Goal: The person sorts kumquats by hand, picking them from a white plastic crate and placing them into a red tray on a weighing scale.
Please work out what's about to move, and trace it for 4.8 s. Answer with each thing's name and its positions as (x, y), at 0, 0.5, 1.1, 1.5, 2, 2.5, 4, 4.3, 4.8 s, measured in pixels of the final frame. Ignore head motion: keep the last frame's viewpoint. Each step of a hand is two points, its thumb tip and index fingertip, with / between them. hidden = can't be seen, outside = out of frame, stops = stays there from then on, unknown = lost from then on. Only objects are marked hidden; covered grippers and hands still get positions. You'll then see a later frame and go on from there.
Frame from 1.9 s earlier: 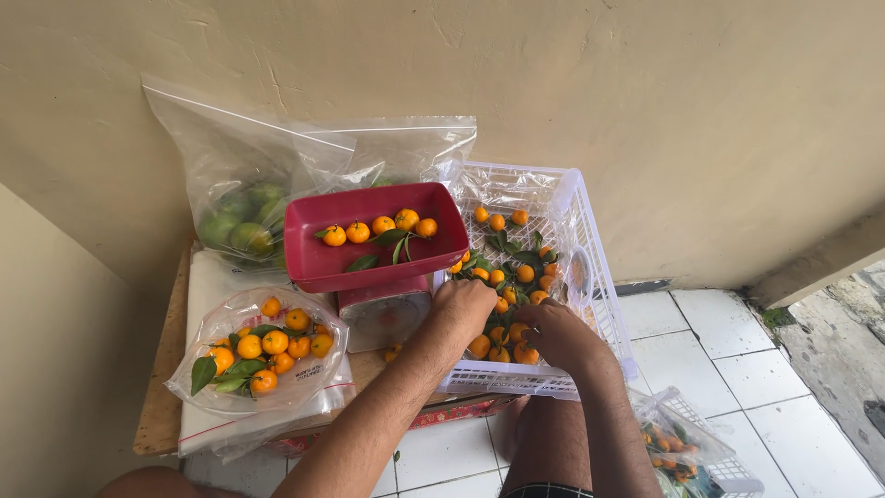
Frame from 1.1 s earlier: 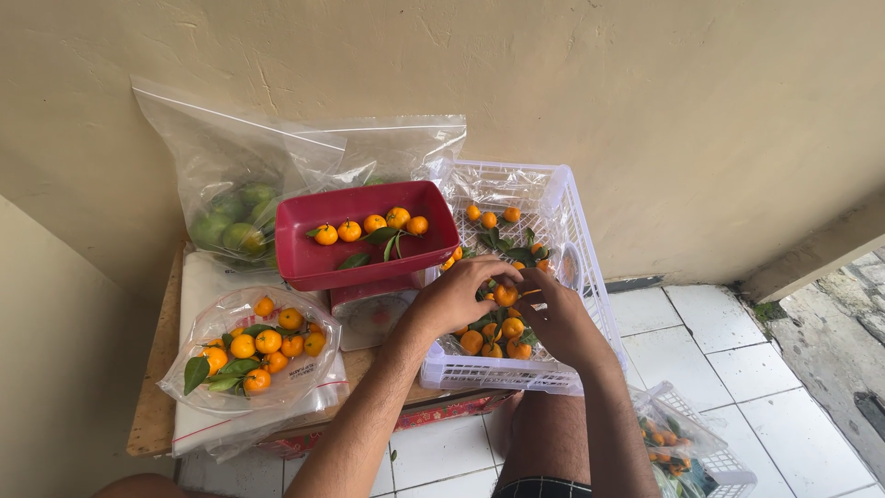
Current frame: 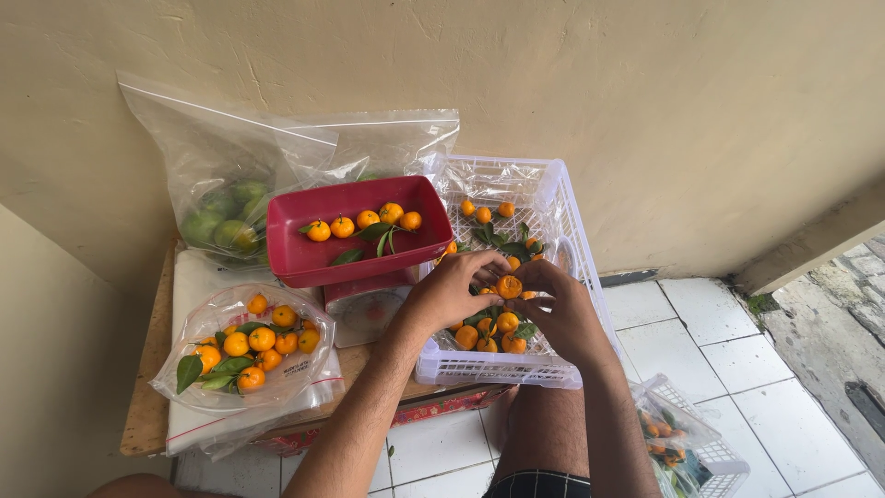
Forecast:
orange kumquat: (509, 286) (510, 286) (514, 300) (541, 265) (374, 377) (362, 351) stops
orange kumquat: hidden hidden hidden hidden hidden hidden (491, 248) (494, 282) (496, 293)
left hand: (500, 303)/(509, 272) (499, 299)/(505, 278) (480, 320)/(479, 302) (492, 296)/(505, 285) (339, 406)/(346, 392) (347, 401)/(356, 390) (374, 404)/(387, 396) (479, 338)/(484, 316) (500, 306)/(500, 276)
right hand: (505, 303)/(511, 276) (507, 301)/(512, 276) (518, 317)/(520, 293) (532, 280)/(549, 256) (374, 395)/(373, 365) (384, 395)/(368, 364) (497, 263)/(493, 233) (500, 294)/(511, 267) (506, 306)/(503, 276)

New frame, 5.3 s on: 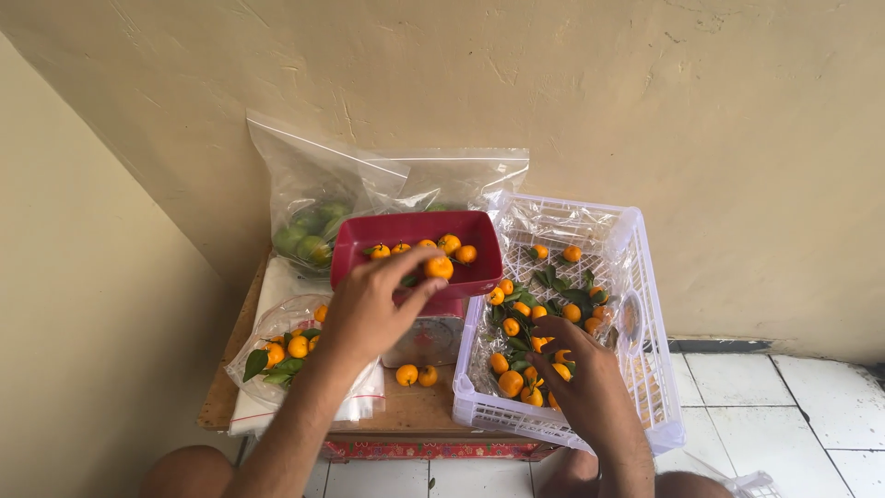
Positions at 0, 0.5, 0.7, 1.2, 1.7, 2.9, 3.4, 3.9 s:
orange kumquat: (438, 267) (374, 243) (370, 246) stops
left hand: (441, 285)/(444, 249) (359, 248)/(368, 243) (344, 243)/(361, 244) (341, 247)/(359, 246) (496, 340)/(520, 330) (500, 359)/(511, 355) (501, 360)/(518, 359) (529, 367)/(546, 347)
right hand: (530, 357)/(532, 329) (523, 359)/(529, 328) (523, 363)/(528, 328) (521, 363)/(526, 328) (590, 337)/(574, 320) (570, 369)/(559, 350) (575, 362)/(567, 347) (575, 357)/(576, 339)

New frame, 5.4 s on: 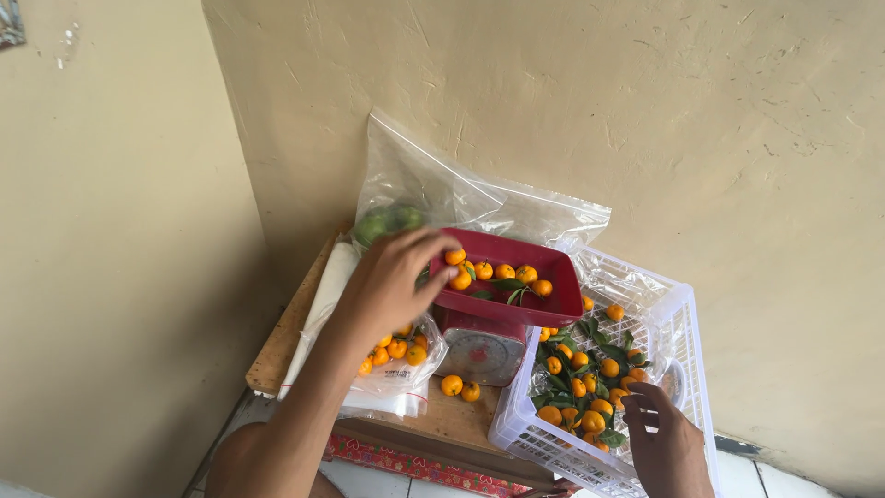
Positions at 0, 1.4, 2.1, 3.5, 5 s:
left hand: (452, 274)/(459, 248) (477, 415)/(482, 409) (474, 417)/(478, 413) (469, 406)/(475, 399) (555, 361)/(558, 370)
right hand: (630, 401)/(627, 390) (586, 352)/(550, 328) (593, 352)/(576, 336) (554, 285)/(540, 265) (603, 375)/(596, 366)

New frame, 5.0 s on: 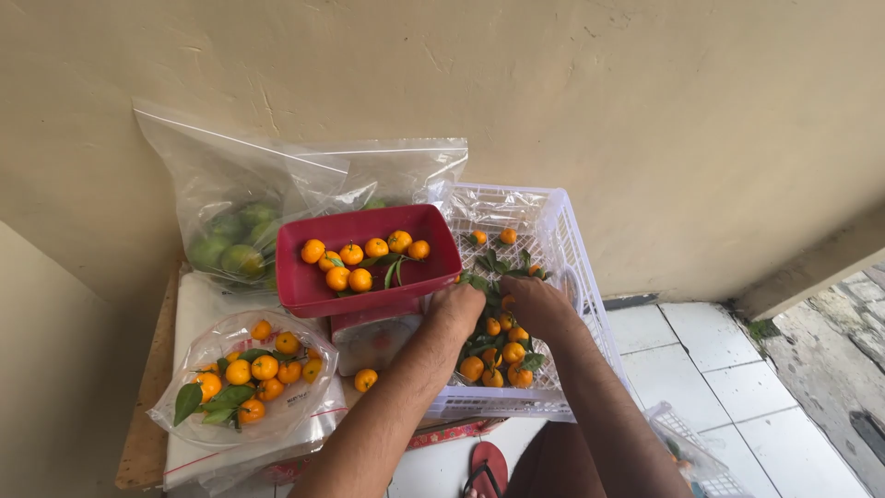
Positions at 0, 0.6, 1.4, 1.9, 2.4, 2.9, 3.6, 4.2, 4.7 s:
orange kumquat: hidden hidden (376, 265) (346, 267) (317, 269) stops
orange kumquat: hidden hidden hidden hidden hidden hidden hidden (493, 340) (386, 255)
left hand: (466, 307)/(472, 314) (463, 309)/(472, 315) (368, 289)/(372, 254) (349, 267)/(359, 228) (477, 344)/(483, 333) (480, 360)/(480, 345) (466, 344)/(474, 338) (481, 338)/(486, 336) (374, 267)/(384, 250)

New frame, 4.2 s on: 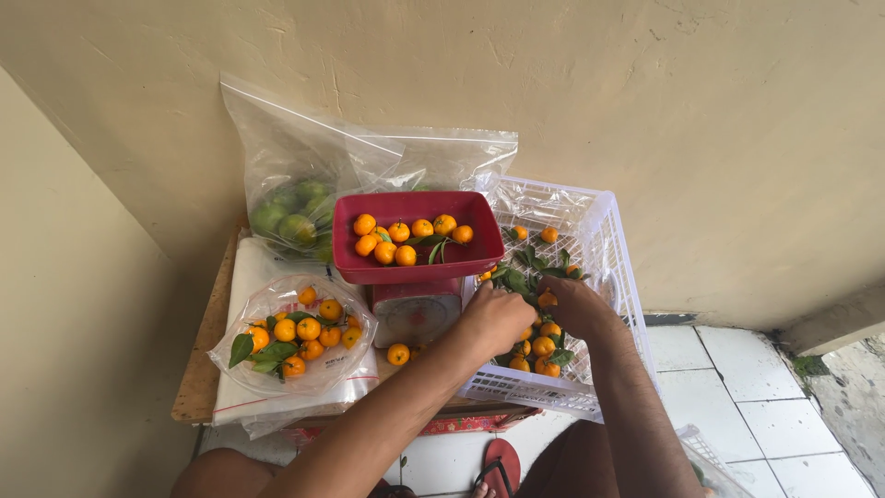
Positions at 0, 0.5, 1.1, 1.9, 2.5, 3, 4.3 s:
orange kumquat: (524, 333) (431, 238) (421, 244) stops
orange kumquat: (548, 299) (545, 297) (541, 290) (458, 228) (454, 253) stops
left hand: (514, 328)/(518, 327) (421, 245)/(432, 231) (440, 289)/(427, 235) (424, 292)/(427, 237) (539, 324)/(548, 313) (518, 350)/(513, 332) (514, 369)/(516, 367)
right hand: (546, 308)/(537, 293) (548, 308)/(538, 292) (543, 301)/(538, 282) (459, 238)/(447, 209) (563, 279)/(552, 260) (560, 310)/(545, 299) (552, 241)/(546, 233)

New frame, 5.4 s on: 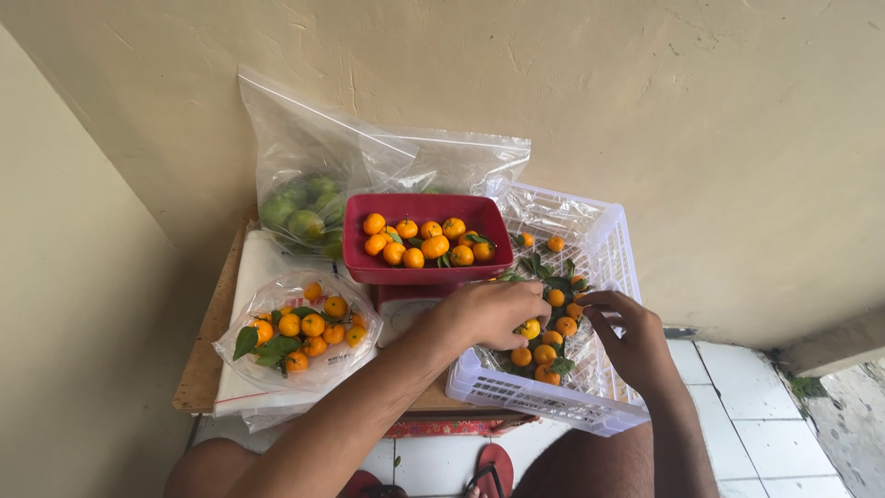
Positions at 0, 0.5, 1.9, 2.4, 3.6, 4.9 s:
yellow-orange kumquat: (530, 328) (372, 228) (373, 259) stops
clear plastic bag of kumquats: (300, 331) (300, 331) (298, 321) (300, 324) (290, 325) (273, 337)
left hand: (523, 348)/(532, 330) (376, 249)/(388, 215) (223, 332)/(225, 322) (246, 319)/(248, 314) (259, 339)/(270, 328) (256, 340)/(241, 295)
right hand: (588, 312)/(578, 303) (583, 318)/(573, 309) (594, 297)/(601, 268) (595, 300)/(604, 274) (426, 245)/(422, 234) (322, 316)/(299, 305)

